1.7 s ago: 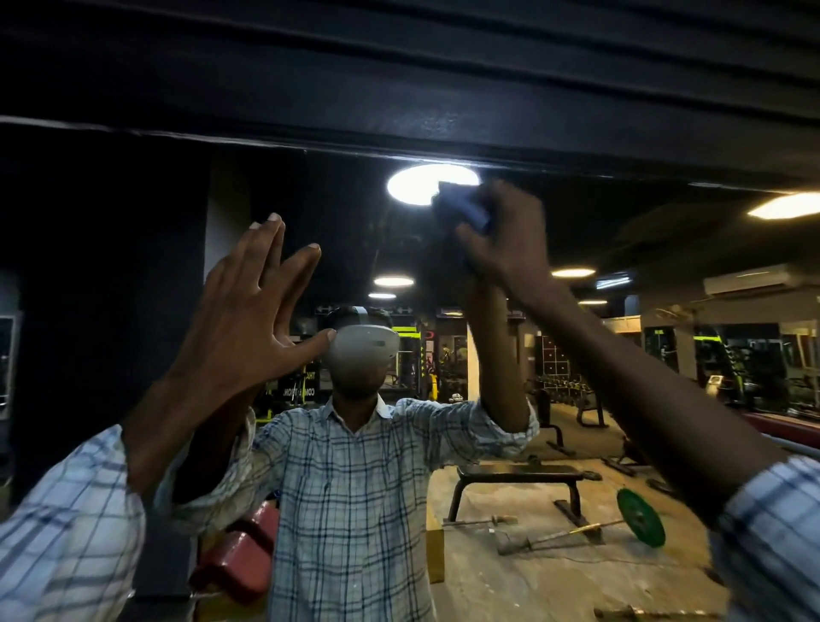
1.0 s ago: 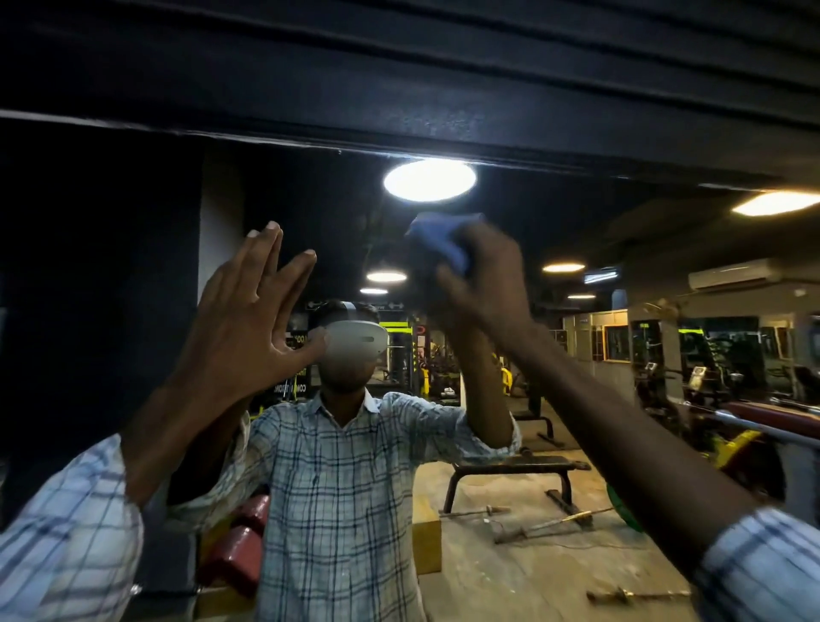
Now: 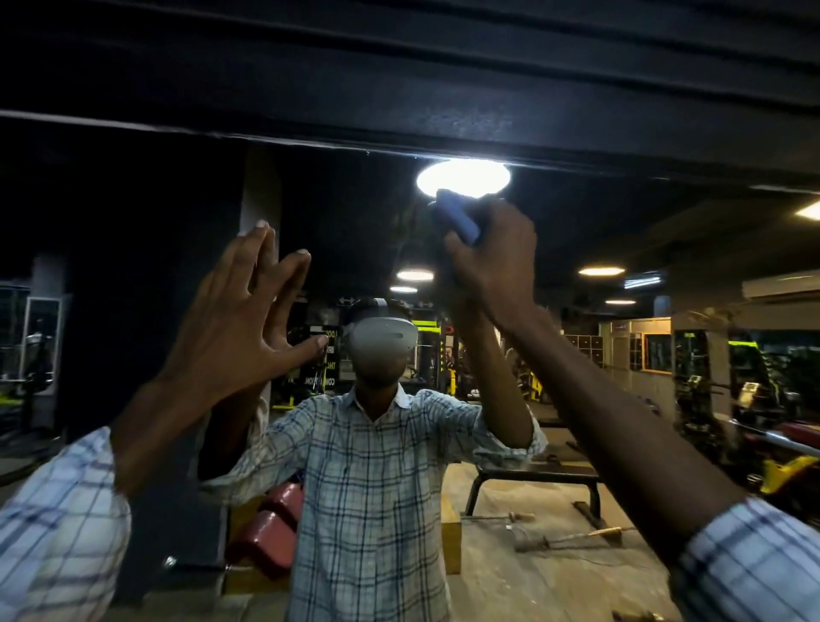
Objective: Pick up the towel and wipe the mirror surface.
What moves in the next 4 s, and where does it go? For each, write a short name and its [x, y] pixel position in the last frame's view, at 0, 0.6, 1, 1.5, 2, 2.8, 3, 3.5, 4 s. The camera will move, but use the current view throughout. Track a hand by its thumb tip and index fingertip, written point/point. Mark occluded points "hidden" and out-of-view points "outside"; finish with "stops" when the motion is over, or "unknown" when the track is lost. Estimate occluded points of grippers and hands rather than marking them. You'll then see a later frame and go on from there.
blue microfiber towel: [459, 215] [380, 222] [371, 183] [321, 261] [244, 323] [190, 237] [277, 151] [181, 297] [228, 247]
left hand: [326, 344]/[298, 247] [265, 337]/[254, 242] [238, 331]/[228, 236] [176, 332]/[167, 237] [146, 332]/[138, 236] [100, 336]/[97, 241] [83, 339]/[79, 246] [91, 338]/[78, 245] [76, 338]/[67, 246]
right hand: [455, 232]/[458, 225] [380, 239]/[392, 228] [365, 195]/[381, 187] [324, 284]/[330, 268] [252, 353]/[243, 332] [196, 258]/[206, 242] [269, 170]/[288, 166] [199, 320]/[193, 304] [231, 268]/[230, 264]

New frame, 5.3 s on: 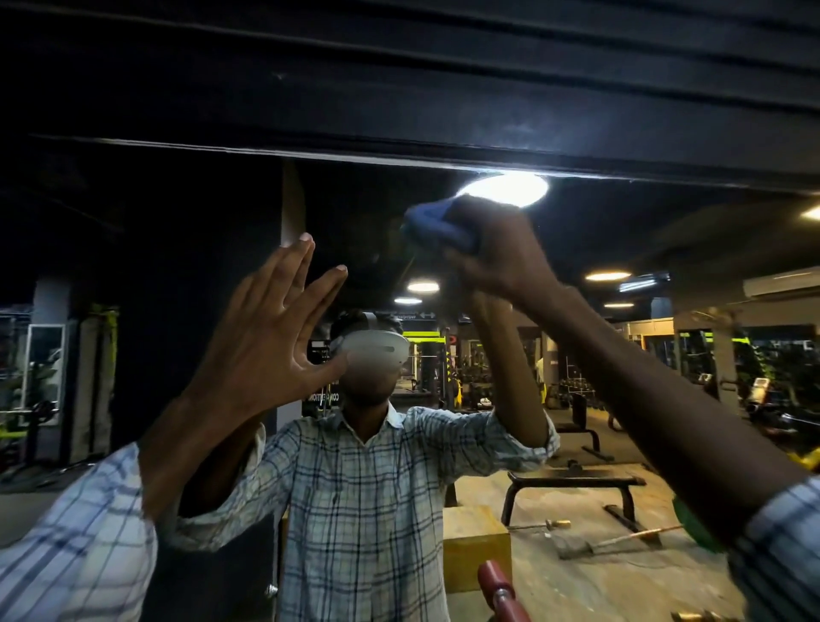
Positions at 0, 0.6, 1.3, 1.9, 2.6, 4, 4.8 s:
blue microfiber towel: [439, 224] [421, 302] [392, 290] [376, 235] [320, 206] [234, 293] [195, 247]
left hand: [352, 356]/[335, 262] [333, 356]/[312, 263] [283, 360]/[260, 264] [239, 357]/[221, 261] [181, 360]/[168, 265] [162, 371]/[155, 273] [112, 368]/[110, 263]
right hand: [443, 244]/[449, 232] [418, 327]/[426, 317] [389, 316]/[396, 305] [383, 248]/[389, 242] [315, 231]/[332, 220] [241, 321]/[242, 301] [201, 266]/[210, 247]

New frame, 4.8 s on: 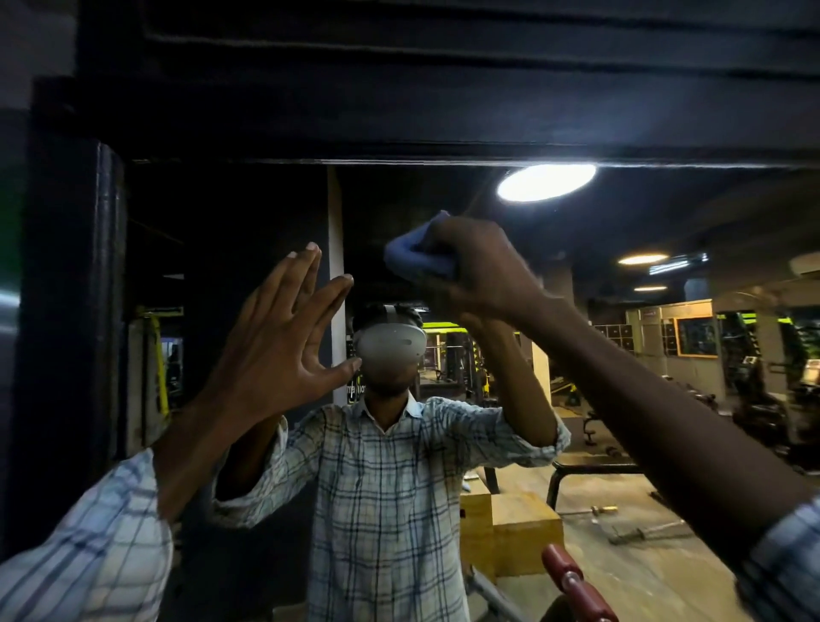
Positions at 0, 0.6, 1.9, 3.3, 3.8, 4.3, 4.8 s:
blue microfiber towel: [418, 253] [502, 259] [417, 243] [224, 238] [187, 172] [120, 277] [248, 260]
left hand: [359, 364]/[342, 271] [336, 367]/[316, 275] [240, 362]/[224, 262] [148, 353]/[129, 250] [86, 377]/[56, 256] [70, 390]/[49, 269] [63, 394]/[45, 274]
right hand: [425, 270]/[428, 253] [503, 275]/[512, 271] [411, 262]/[421, 254] [225, 255]/[233, 242] [177, 181]/[202, 180] [127, 294]/[130, 278] [244, 280]/[262, 271]

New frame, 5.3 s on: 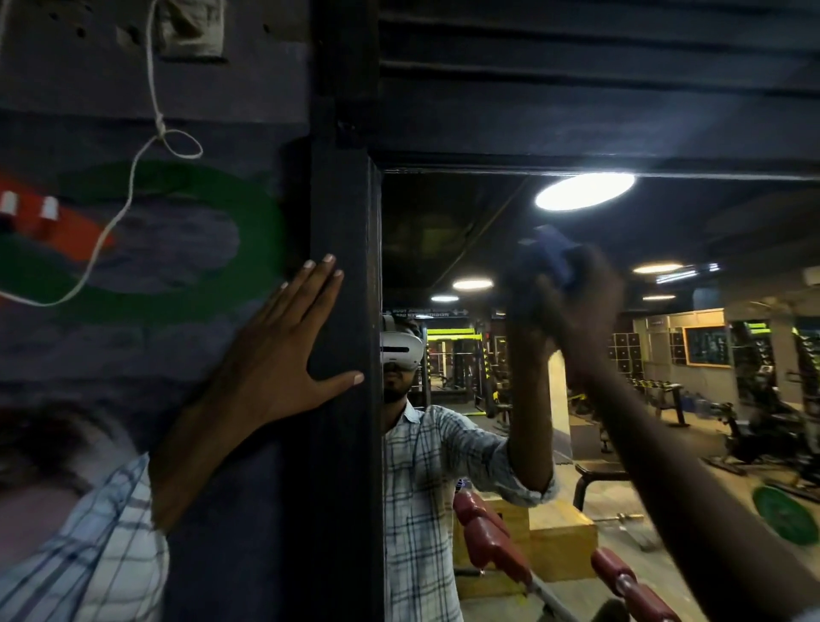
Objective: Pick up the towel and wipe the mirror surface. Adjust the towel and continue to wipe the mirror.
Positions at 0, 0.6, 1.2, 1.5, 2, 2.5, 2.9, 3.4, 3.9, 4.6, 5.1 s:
blue microfiber towel: [555, 255] [437, 385] outside outside outside outside outside outside [552, 528] [467, 299] [402, 319]
left hand: [363, 374]/[335, 268] [367, 387]/[353, 311] outside outside outside outside outside outside [410, 571]/[399, 511] [362, 431]/[348, 322] [378, 416]/[351, 325]
right hand: [546, 272]/[556, 268] [436, 402]/[435, 388] outside outside outside outside outside outside [572, 560]/[573, 528] [455, 319]/[464, 301] [404, 344]/[406, 311]

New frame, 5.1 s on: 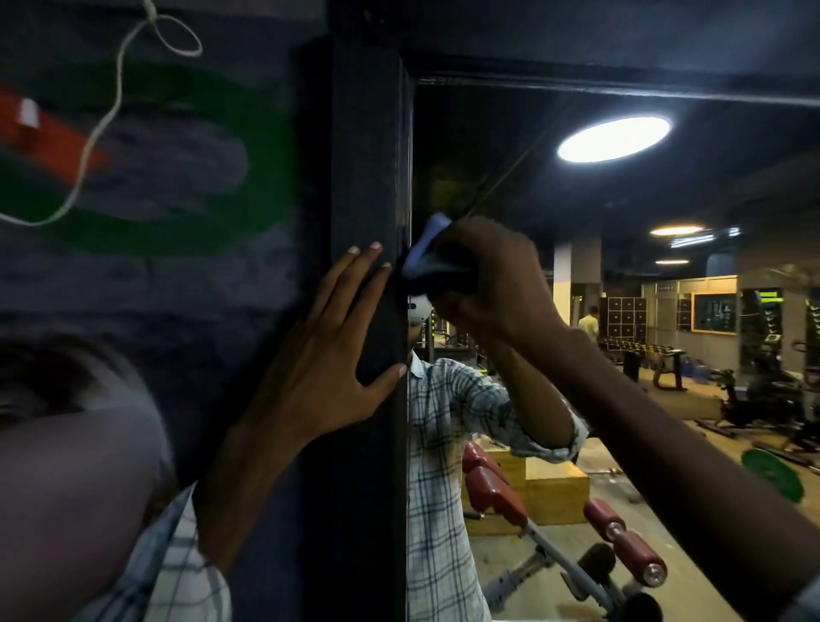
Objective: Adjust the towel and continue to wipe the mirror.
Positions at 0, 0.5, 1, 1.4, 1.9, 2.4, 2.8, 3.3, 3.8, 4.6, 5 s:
blue microfiber towel: [434, 257] [470, 248] [476, 383] [552, 325] [668, 265] [631, 424] [698, 383] [745, 305] [673, 278] outside outside
left hand: [405, 361]/[379, 260] [390, 369]/[380, 268] [425, 359]/[413, 276] [468, 361]/[454, 274] [527, 373]/[507, 289] [551, 384]/[534, 306] [569, 390]/[548, 310] [606, 396]/[601, 323] [630, 392]/[621, 322] [687, 385]/[679, 324] [702, 387]/[701, 327]
right hand: [436, 285]/[439, 247] [465, 269]/[474, 245] [485, 400]/[471, 373] [555, 353]/[553, 319] [658, 282]/[671, 266] [636, 455]/[627, 421] [701, 411]/[698, 377] [733, 328]/[755, 303] [672, 305]/[680, 278] outside outside

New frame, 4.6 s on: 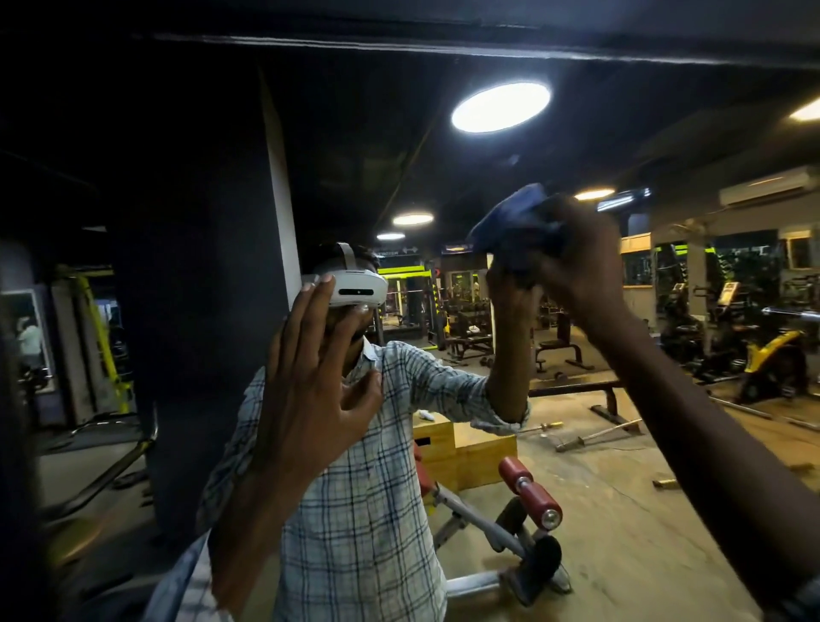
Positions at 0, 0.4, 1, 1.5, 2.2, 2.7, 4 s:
blue microfiber towel: [519, 228] [535, 265] [534, 386] [609, 307] [668, 242] [653, 385] [672, 293]
left hand: [374, 366]/[355, 303] [398, 365]/[383, 304] [446, 374]/[439, 316] [458, 374]/[447, 315] [552, 355]/[543, 298] [585, 351]/[573, 298] [617, 351]/[600, 296]
right hand: [519, 238]/[530, 217] [532, 287]/[543, 261] [535, 417]/[533, 378] [606, 324]/[623, 297] [668, 265]/[682, 233] [663, 412]/[653, 383] [674, 317]/[675, 290]

